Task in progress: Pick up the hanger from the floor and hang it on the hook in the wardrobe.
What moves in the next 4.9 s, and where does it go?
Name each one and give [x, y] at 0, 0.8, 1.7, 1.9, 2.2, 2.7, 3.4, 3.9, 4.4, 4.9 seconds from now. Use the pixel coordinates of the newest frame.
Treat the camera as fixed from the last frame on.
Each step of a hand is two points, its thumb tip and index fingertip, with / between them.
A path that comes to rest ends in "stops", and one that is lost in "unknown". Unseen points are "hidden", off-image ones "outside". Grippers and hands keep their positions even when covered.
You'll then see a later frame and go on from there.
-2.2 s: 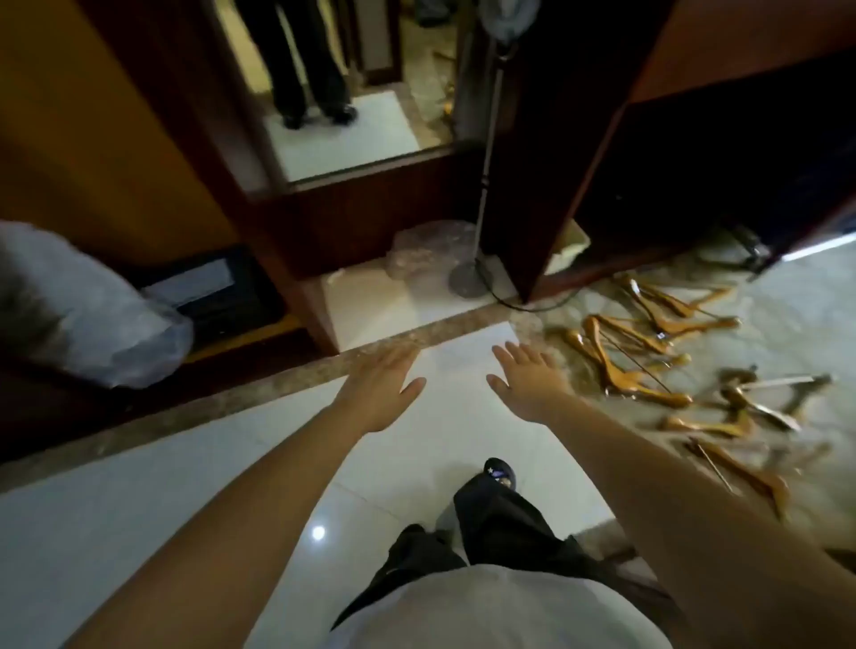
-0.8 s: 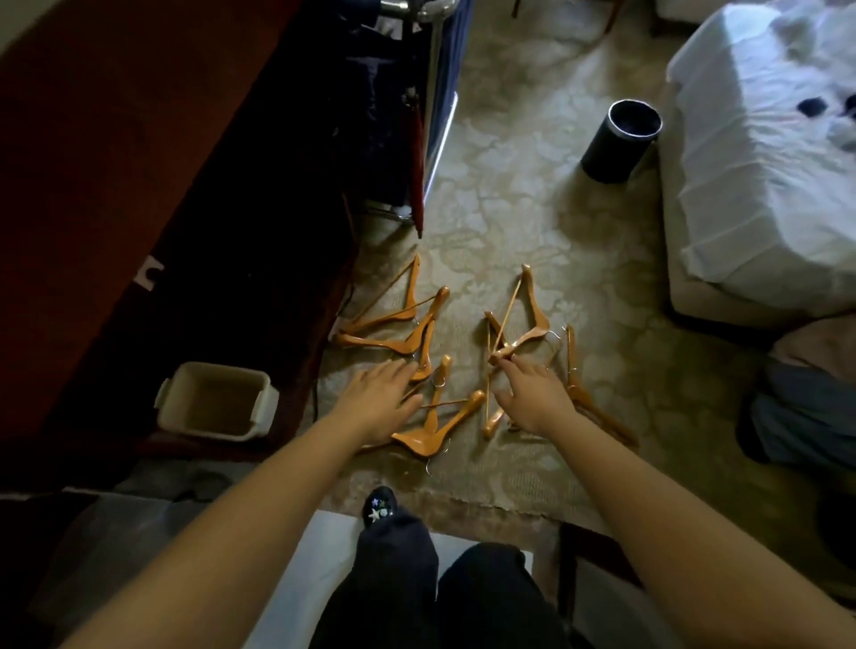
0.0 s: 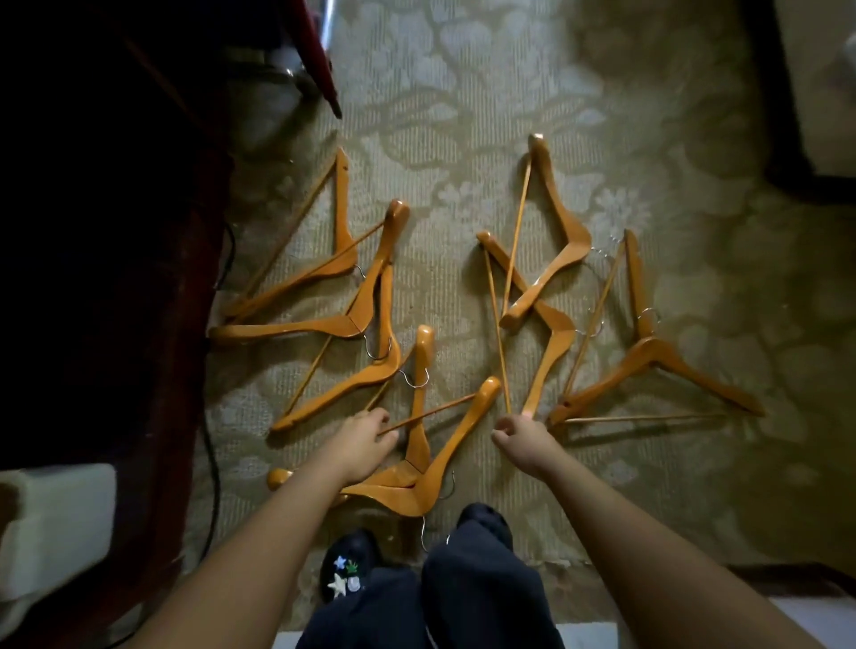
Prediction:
wooden hanger with metal hook: [409, 479] [412, 481] [431, 425] [440, 403] [431, 420] [59, 635] hidden hidden hidden hidden
left hand: [398, 428]/[390, 408] [390, 431]/[392, 422] [380, 375]/[371, 306] [332, 349]/[316, 242] [320, 384]/[335, 306] outside unknown
right hand: [490, 430]/[492, 431] [451, 431]/[460, 424] [440, 362]/[438, 339] [425, 357]/[422, 343] [382, 386]/[370, 358] outside/[317, 511] unknown

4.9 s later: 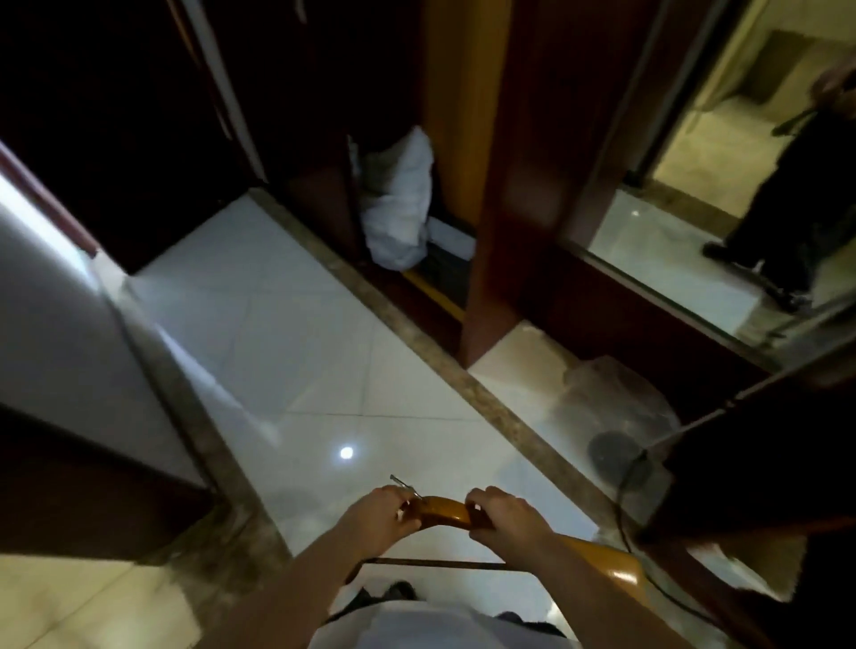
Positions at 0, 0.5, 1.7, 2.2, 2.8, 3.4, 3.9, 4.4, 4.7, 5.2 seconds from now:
wooden hanger with metal hook: [441, 519] [335, 374] [335, 77] outside outside outside outside outside outside outside
left hand: [419, 521]/[419, 502] [311, 373]/[314, 371] [307, 69]/[301, 71] outside outside outside outside outside outside outside
right hand: [466, 525]/[463, 505] [347, 370]/[345, 363] [338, 59]/[348, 58] outside outside outside outside outside outside outside

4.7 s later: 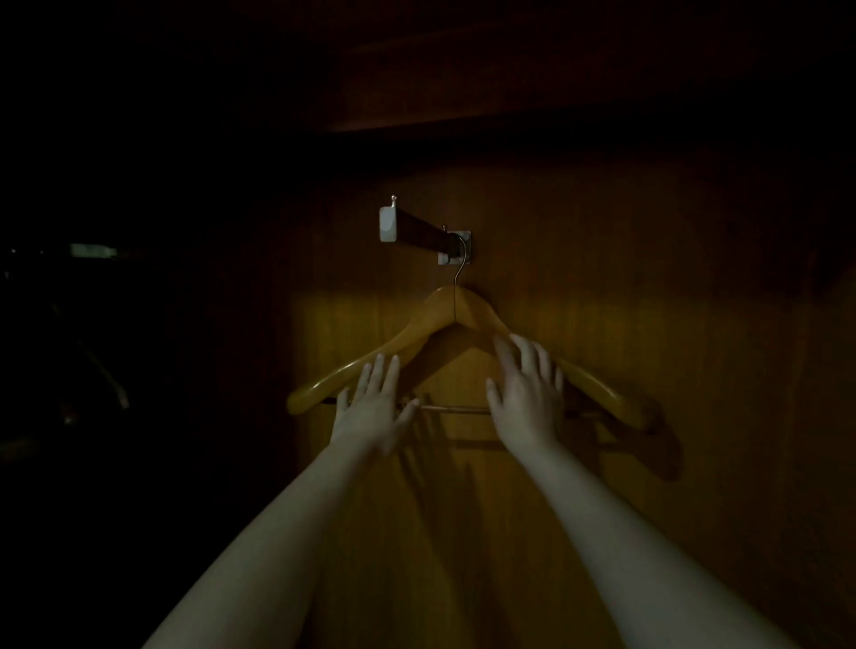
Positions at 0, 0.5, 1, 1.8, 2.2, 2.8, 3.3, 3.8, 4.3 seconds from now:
left hand: [417, 395]/[393, 350] [412, 643]/[416, 586] outside unknown
right hand: [488, 377]/[496, 339] [495, 646]/[500, 599] unknown

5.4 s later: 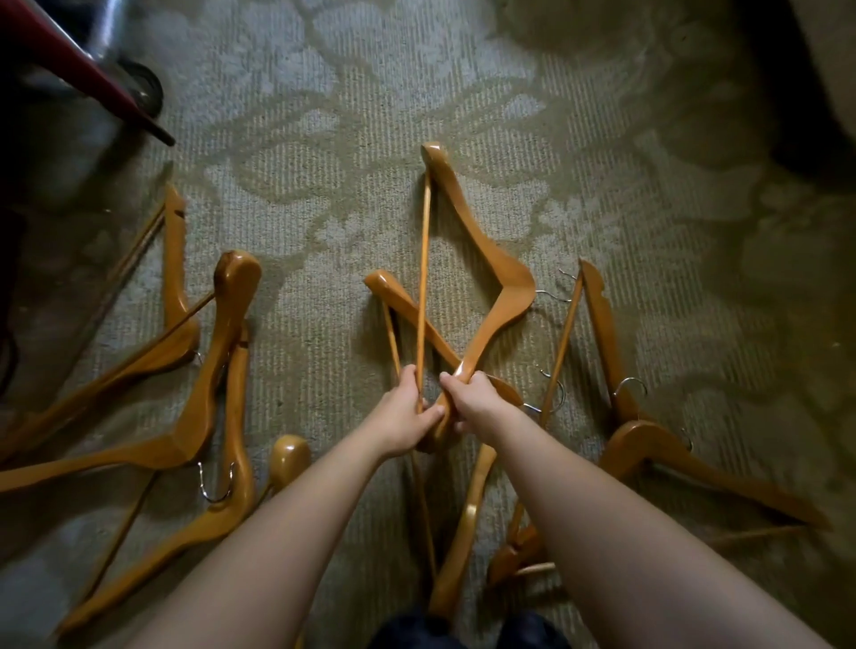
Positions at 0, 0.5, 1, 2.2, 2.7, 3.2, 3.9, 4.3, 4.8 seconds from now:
wooden hanger with metal hook: [487, 288] [480, 315] [499, 31] hidden hidden hidden hidden hidden hidden
left hand: [445, 403]/[416, 358] [430, 446]/[405, 398] unknown
right hand: [441, 376]/[450, 383] [485, 429]/[483, 441] unknown

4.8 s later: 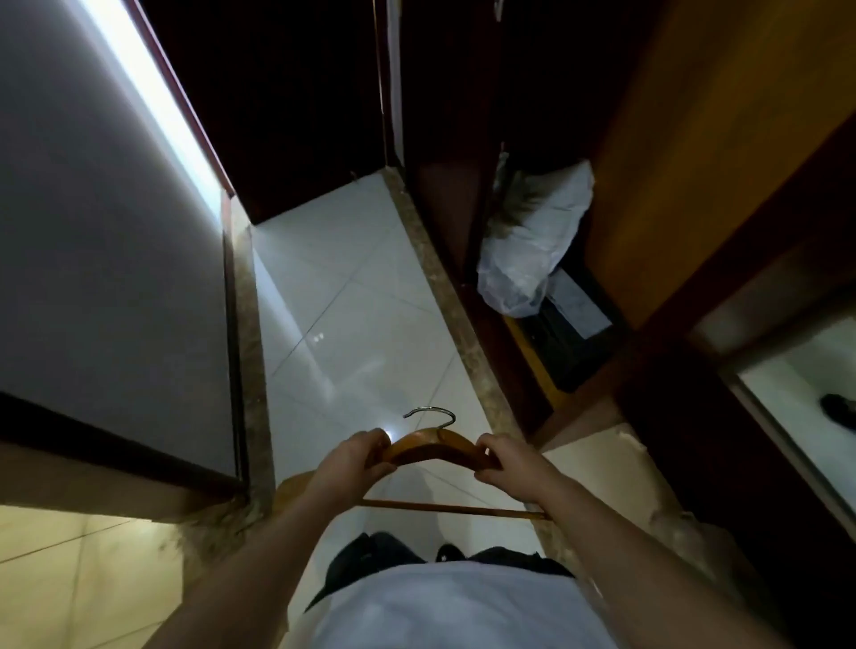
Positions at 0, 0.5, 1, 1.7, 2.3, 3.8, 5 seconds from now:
wooden hanger with metal hook: [433, 455] [407, 309] [422, 181] [631, 17] outside outside outside
left hand: [395, 463]/[390, 456] [381, 322]/[380, 315] [406, 190]/[406, 186] [598, 42]/[599, 41] outside outside outside
right hand: [473, 473]/[472, 456] [442, 337]/[445, 330] [447, 223]/[459, 220] [651, 70]/[664, 72] outside outside outside

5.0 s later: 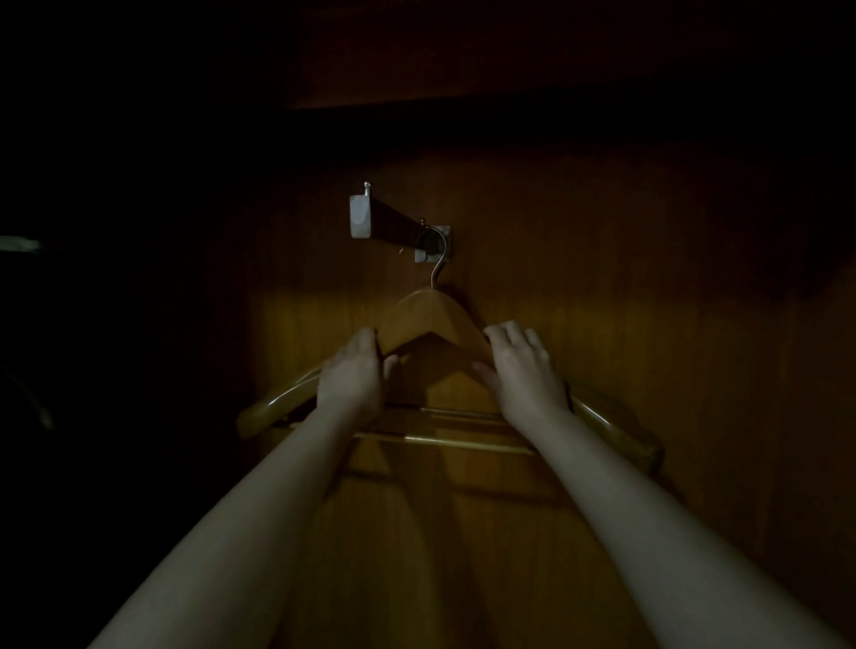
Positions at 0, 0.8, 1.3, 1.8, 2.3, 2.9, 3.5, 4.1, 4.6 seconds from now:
wooden hanger with metal hook: [432, 340] [434, 422] [434, 422] hidden hidden hidden hidden hidden hidden
left hand: [394, 355]/[372, 332] outside/[438, 614] outside unknown
right hand: [475, 359]/[484, 325] [511, 635]/[507, 589] outside unknown

